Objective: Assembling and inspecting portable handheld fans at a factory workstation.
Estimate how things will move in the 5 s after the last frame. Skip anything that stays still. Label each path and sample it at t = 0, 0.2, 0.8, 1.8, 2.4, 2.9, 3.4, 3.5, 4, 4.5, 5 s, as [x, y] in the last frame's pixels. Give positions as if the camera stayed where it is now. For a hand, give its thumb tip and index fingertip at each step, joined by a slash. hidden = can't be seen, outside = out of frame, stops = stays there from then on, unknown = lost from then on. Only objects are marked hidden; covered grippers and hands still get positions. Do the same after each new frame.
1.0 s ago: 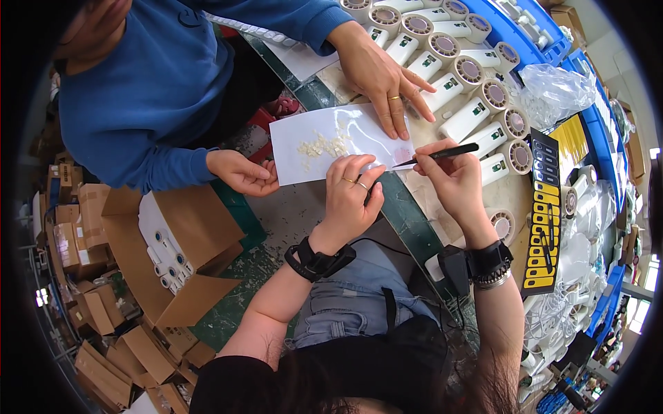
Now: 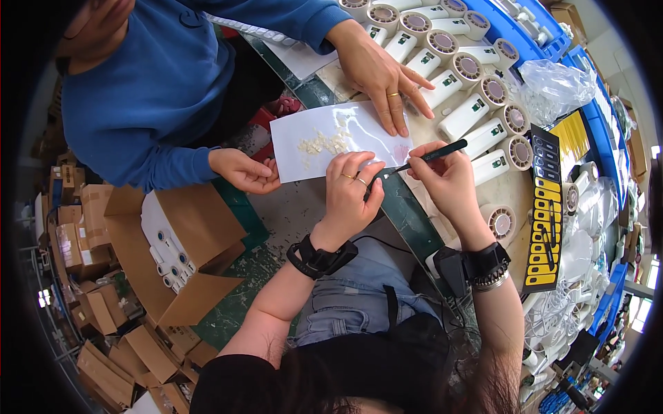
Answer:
black tweezers: [433, 155] [436, 159] [526, 258] [511, 263] [507, 264] [505, 266] [508, 269] [514, 269] [504, 272] [501, 277] [500, 280]
right hand: [413, 160]/[413, 156] [417, 164]/[419, 158] [513, 252]/[516, 246] [493, 256]/[496, 250] [490, 258]/[494, 252] [490, 260]/[493, 254] [493, 263]/[497, 257] [496, 264]/[500, 259] [489, 266]/[494, 261] [485, 272]/[491, 266] [485, 273]/[490, 271]

